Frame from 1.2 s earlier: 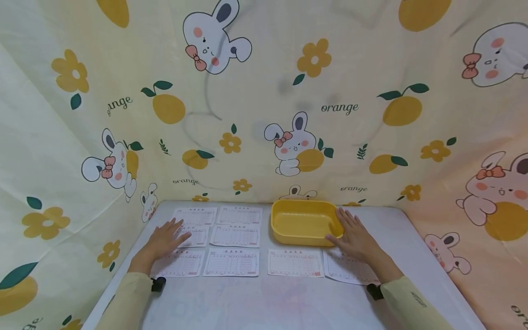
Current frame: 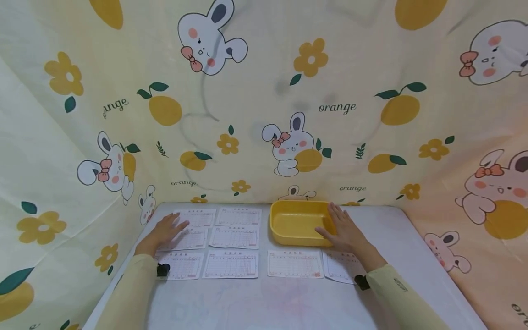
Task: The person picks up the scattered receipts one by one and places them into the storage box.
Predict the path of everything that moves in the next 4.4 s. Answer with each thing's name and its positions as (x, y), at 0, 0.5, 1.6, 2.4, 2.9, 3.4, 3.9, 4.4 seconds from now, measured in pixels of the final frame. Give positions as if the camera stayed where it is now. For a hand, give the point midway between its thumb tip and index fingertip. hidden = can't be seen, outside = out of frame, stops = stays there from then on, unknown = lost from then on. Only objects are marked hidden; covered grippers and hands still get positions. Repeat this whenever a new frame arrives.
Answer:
left hand: (188, 218) (185, 217) (178, 222) (179, 224) (179, 224) (179, 224) (182, 223) (179, 219)

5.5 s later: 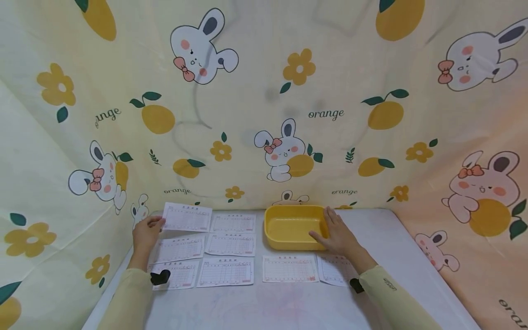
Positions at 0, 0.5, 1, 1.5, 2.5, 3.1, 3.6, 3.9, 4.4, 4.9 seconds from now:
white paper receipt: (186, 217) (190, 217) (201, 216) (217, 216) (241, 218) (257, 218) (267, 218) (272, 219) (281, 222) (282, 226)
left hand: (168, 219) (171, 219) (181, 221) (198, 220) (222, 223) (238, 221) (249, 220) (255, 220) (265, 220) (271, 222)

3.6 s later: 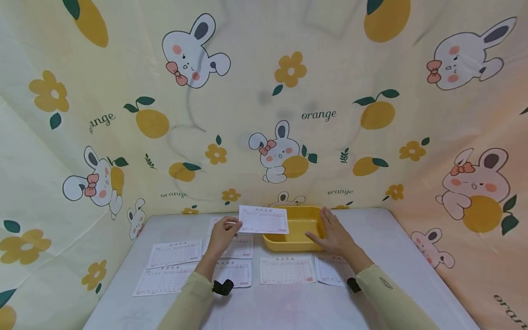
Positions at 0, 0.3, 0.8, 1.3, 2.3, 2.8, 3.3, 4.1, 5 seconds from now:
white paper receipt: (263, 220) (269, 220) (277, 223) (279, 227) (285, 228) (288, 227) (290, 230) (297, 233) (297, 233)
left hand: (245, 222) (252, 222) (261, 222) (267, 224) (271, 225) (273, 225) (275, 226) (270, 229) (241, 237)

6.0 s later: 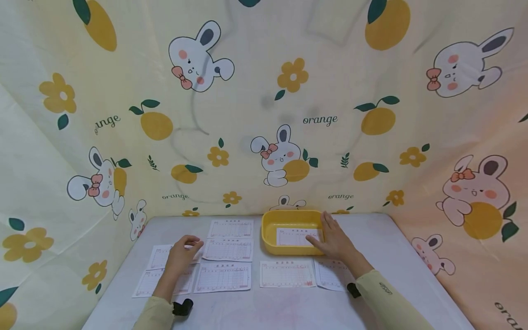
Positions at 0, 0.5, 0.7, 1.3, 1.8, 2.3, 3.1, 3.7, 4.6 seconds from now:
white paper receipt: (163, 256) (163, 256) (163, 256) (163, 256) (163, 256) (163, 256) (163, 256) (179, 253) (181, 255)
left hand: (205, 241) (189, 246) (184, 247) (167, 250) (161, 257) (161, 260) (161, 261) (160, 260) (155, 255)

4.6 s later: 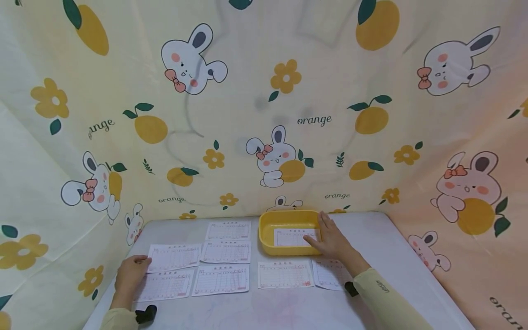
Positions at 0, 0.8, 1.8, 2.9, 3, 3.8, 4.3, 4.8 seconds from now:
white paper receipt: (173, 257) (173, 245) (187, 236) (218, 232) (221, 232) (237, 226) (243, 226) (251, 227)
left hand: (153, 258) (151, 249) (166, 240) (198, 233) (201, 232) (217, 226) (224, 224) (233, 225)

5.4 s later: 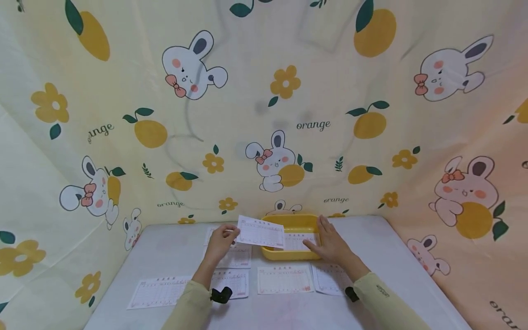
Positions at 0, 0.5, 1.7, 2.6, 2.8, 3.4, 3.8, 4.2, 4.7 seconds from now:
white paper receipt: (261, 233) (269, 235) (280, 237) (286, 241) stops
left hand: (243, 229) (253, 231) (263, 231) (267, 233) (266, 234) (260, 237) (250, 240) (237, 245) (219, 252)

